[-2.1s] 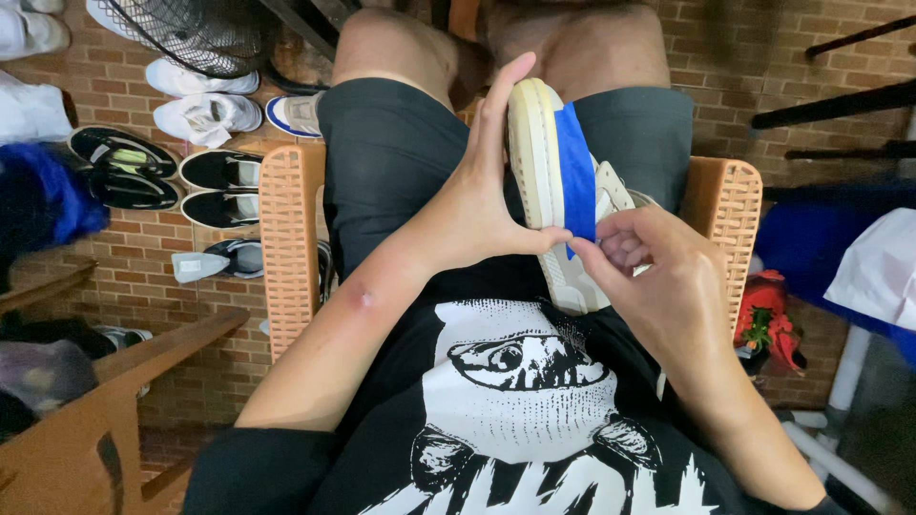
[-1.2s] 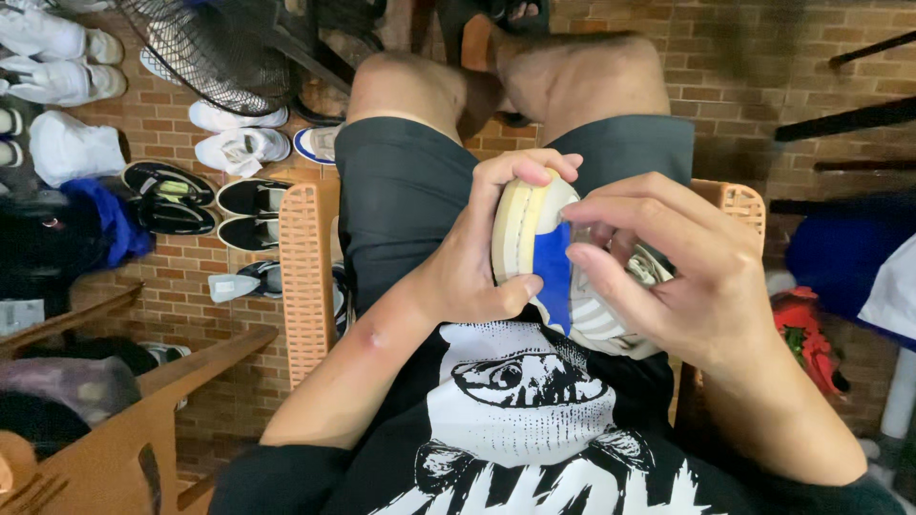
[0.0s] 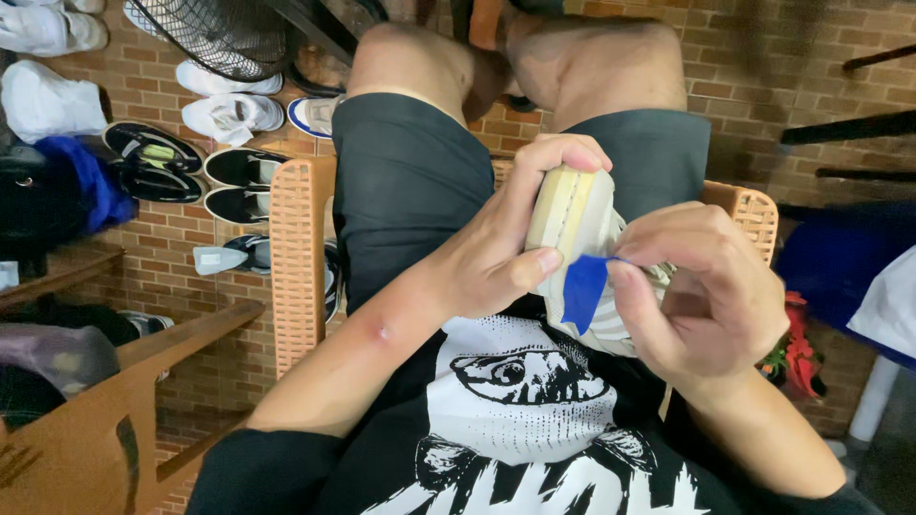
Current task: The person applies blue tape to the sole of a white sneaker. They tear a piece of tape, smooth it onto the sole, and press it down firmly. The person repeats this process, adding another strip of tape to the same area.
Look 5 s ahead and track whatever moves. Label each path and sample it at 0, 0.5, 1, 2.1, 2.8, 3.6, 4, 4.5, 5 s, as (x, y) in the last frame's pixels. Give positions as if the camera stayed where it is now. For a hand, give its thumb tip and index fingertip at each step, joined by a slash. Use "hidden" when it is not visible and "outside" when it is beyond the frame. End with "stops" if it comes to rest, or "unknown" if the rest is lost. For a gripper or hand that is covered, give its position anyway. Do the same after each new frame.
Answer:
white and beige sneaker: (590, 260) (596, 264) (593, 266) (591, 266) (589, 265) (587, 267) (585, 274) stops
blue tape strip: (584, 290) (587, 289) (583, 293) (581, 293) (585, 294) (584, 298) (586, 306) (586, 321) (584, 329)
left hand: (558, 249)/(588, 171) (564, 269)/(597, 165) (583, 282)/(601, 168) (575, 268)/(591, 166) (587, 264)/(586, 165) (588, 261)/(584, 171) (582, 273)/(580, 184) (594, 284)/(584, 201) (593, 289)/(570, 213)
right hand: (618, 250)/(632, 253) (599, 274)/(659, 240) (599, 259)/(604, 252) (591, 233)/(602, 231) (590, 229)/(600, 241) (584, 231)/(599, 244) (589, 247)/(599, 254) (586, 260)/(602, 274) (584, 267)/(606, 283)

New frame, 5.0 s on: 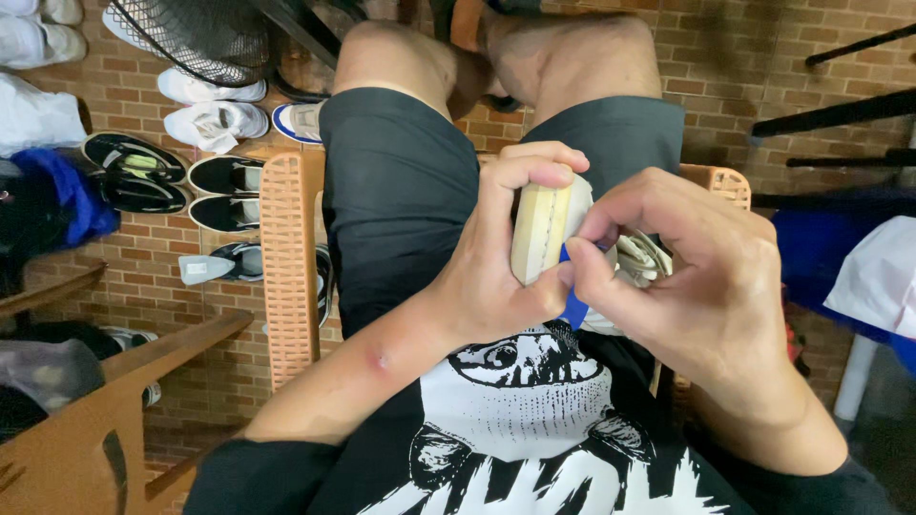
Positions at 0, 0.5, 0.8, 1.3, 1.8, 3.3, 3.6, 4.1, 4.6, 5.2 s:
white and beige sneaker: (570, 246) (566, 252) (566, 255) (568, 271) (568, 265) (573, 218) (577, 213) (565, 220) (565, 209) (544, 208)
blue tape strip: (574, 295) (573, 308) (571, 312) (569, 299) (565, 297) (555, 213) (560, 208) (562, 215) (553, 178) (543, 165)
left hand: (581, 256)/(555, 183) (580, 271)/(548, 201) (574, 267)/(547, 203) (545, 278)/(546, 200) (524, 253)/(545, 191) (507, 171)/(523, 110) (539, 204)/(527, 108) (549, 212)/(524, 121) (524, 145)/(504, 83) (503, 131)/(492, 100)
right hand: (571, 235)/(593, 248) (572, 253)/(587, 260) (568, 258)/(583, 265) (591, 229)/(607, 223) (568, 247)/(576, 259) (625, 305)/(590, 307) (599, 294)/(584, 290) (582, 241)/(594, 218) (583, 252)/(589, 218) (550, 258)/(542, 204)

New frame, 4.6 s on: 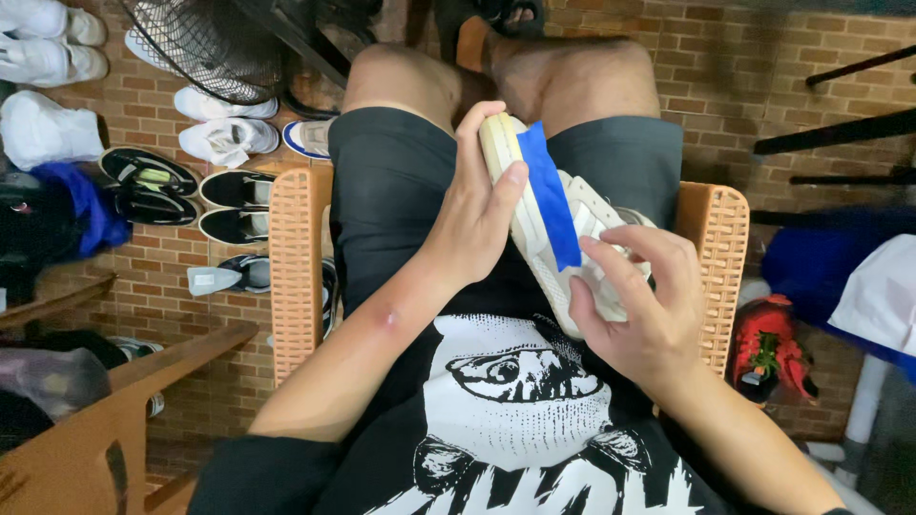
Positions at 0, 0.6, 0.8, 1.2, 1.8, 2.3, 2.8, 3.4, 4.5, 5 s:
white and beige sneaker: (561, 226) (544, 226) (542, 219) (544, 221) (537, 239) (556, 270) (511, 265) (499, 306) (560, 223) (546, 235)
blue tape strip: (550, 196) (540, 183) (532, 174) (530, 185) (532, 193) (566, 277) (510, 283) (504, 343) (508, 243) (493, 228)
left hand: (521, 165)/(502, 105) (501, 151)/(491, 122) (498, 151)/(491, 122) (486, 153)/(477, 128) (506, 185)/(488, 132) (533, 265)/(530, 162) (474, 295)/(479, 192) (473, 353)/(474, 245) (501, 236)/(460, 159) (445, 210)/(426, 241)
right hand: (579, 268)/(584, 235) (548, 274)/(539, 221) (549, 286)/(540, 230) (558, 301)/(542, 251) (538, 286)/(536, 207) (570, 282)/(575, 152) (496, 329)/(517, 208) (487, 368)/(495, 244) (605, 283)/(664, 175) (625, 223)/(633, 167)

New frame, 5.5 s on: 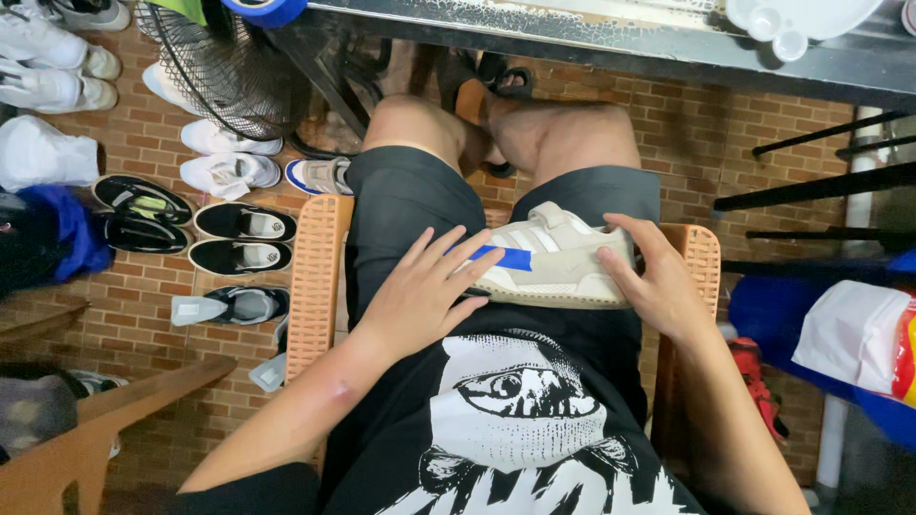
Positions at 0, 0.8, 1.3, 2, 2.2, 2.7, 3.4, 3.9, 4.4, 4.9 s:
white and beige sneaker: (555, 263) (563, 266) (554, 263) (539, 254) stops
blue tape strip: (501, 257) (522, 254) (518, 261) (510, 264) (506, 263) (495, 263) (501, 262) (497, 259) (501, 257) (490, 255)
small scrap of blue tape: hidden hidden hidden hidden hidden hidden (515, 270) (592, 271) (593, 264) (571, 261)
left hand: (488, 302)/(505, 251) (528, 265)/(530, 261) (523, 260)/(524, 243) (516, 255)/(511, 254) (514, 256)/(512, 251) (511, 260)/(506, 257) (514, 261)/(502, 260) (513, 264)/(517, 240) (517, 275)/(531, 217) (511, 276)/(503, 218)
right hand: (600, 251)/(604, 216) (601, 254)/(604, 215) (599, 255)/(602, 215) (532, 263)/(530, 257) (530, 261)/(531, 261) (530, 262)/(530, 267) (527, 268)/(528, 278) (585, 277)/(601, 272) (595, 266)/(639, 215) (575, 266)/(579, 254)

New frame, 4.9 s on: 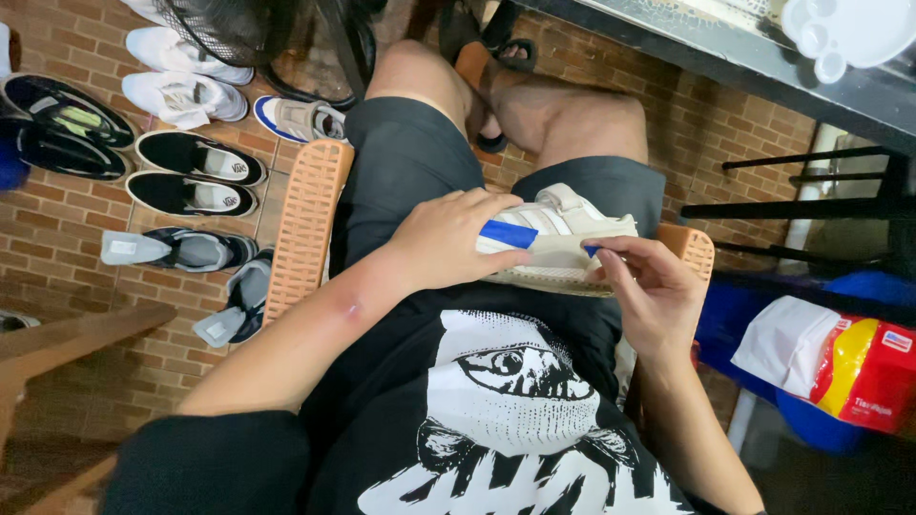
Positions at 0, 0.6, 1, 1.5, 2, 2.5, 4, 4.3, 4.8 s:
white and beige sneaker: (552, 243) (550, 248) (541, 246) (530, 243) (528, 240) (530, 238) (558, 232) (555, 229) (552, 224)
blue tape strip: (507, 233) (505, 235) (509, 234) (506, 229) (507, 227) (506, 235) (524, 256) (522, 252) (515, 248)
small scrap of blue tape: (591, 250) (633, 214) (575, 228) (513, 244) (513, 246) (533, 246) (522, 260) stops
left hand: (529, 258)/(524, 196) (525, 259)/(520, 205) (502, 289)/(516, 205) (498, 284)/(510, 203) (495, 284)/(508, 201) (494, 286)/(512, 191) (515, 311)/(519, 205) (529, 302)/(520, 202) (498, 265)/(508, 187)
right hand: (594, 256)/(600, 245) (617, 215)/(643, 201) (551, 242)/(546, 237) (516, 239)/(514, 236) (519, 242)/(515, 240) (533, 245)/(535, 233) (526, 259)/(535, 255) stops

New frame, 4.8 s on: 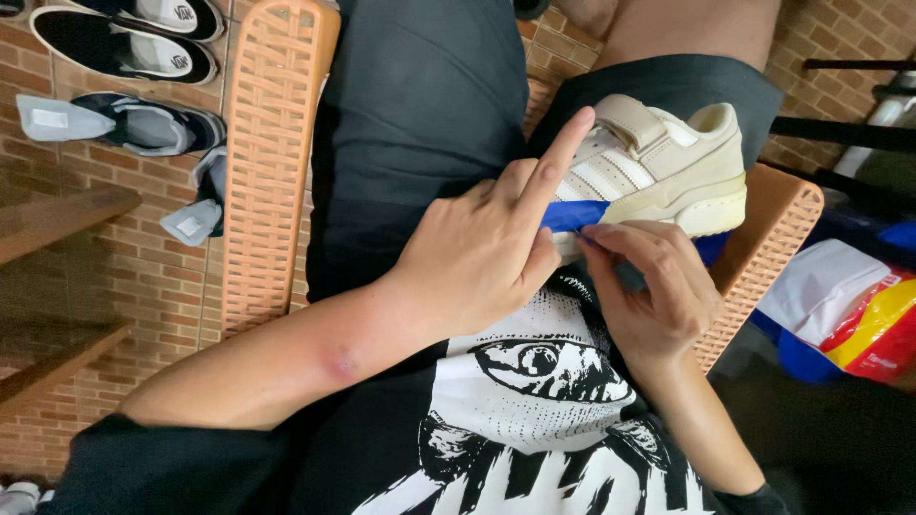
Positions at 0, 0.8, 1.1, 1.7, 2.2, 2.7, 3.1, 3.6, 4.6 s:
white and beige sneaker: (630, 180) (632, 184) (630, 184) (637, 187) (646, 184) (650, 190) (644, 185) (646, 190) (634, 185)
blue tape strip: (571, 216) (571, 219) (568, 216) (563, 221) (569, 218) (569, 222) (561, 214) (560, 216) (560, 189)
left hand: (541, 231)/(580, 123) (566, 234)/(597, 112) (559, 228)/(611, 121) (559, 235)/(606, 124) (560, 231)/(603, 123) (559, 234)/(599, 119) (559, 230)/(591, 123) (557, 227)/(591, 125) (579, 244)/(564, 95)
right hand: (587, 228)/(601, 234) (588, 237)/(596, 234) (583, 234)/(598, 233) (586, 242)/(593, 227) (584, 230)/(605, 234) (618, 237)/(617, 237) (592, 241)/(578, 223) (591, 236)/(578, 204) (726, 251)/(725, 217)

